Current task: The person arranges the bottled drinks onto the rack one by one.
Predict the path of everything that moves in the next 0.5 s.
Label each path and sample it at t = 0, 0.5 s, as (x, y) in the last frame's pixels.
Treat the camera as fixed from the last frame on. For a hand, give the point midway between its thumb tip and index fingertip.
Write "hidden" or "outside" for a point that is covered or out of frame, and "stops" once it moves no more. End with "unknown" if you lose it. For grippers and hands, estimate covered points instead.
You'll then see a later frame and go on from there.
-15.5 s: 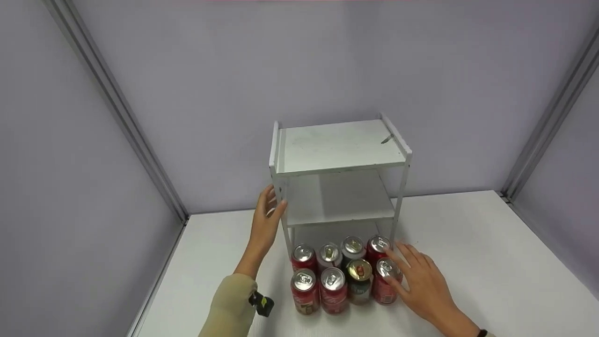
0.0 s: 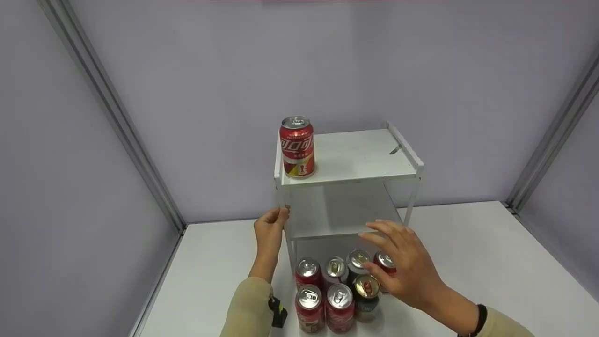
right hand: (359, 249) (361, 277)

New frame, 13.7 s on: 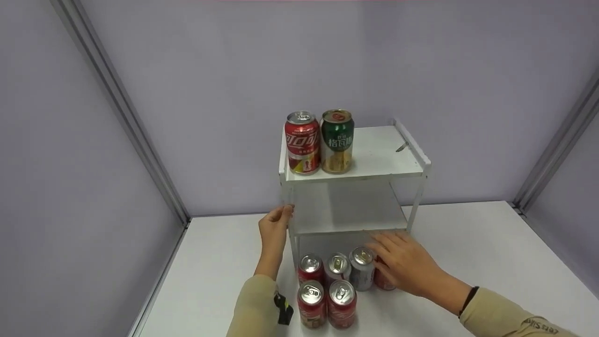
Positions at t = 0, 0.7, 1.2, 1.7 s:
right hand: (369, 255) (386, 261) (380, 264) (380, 265)

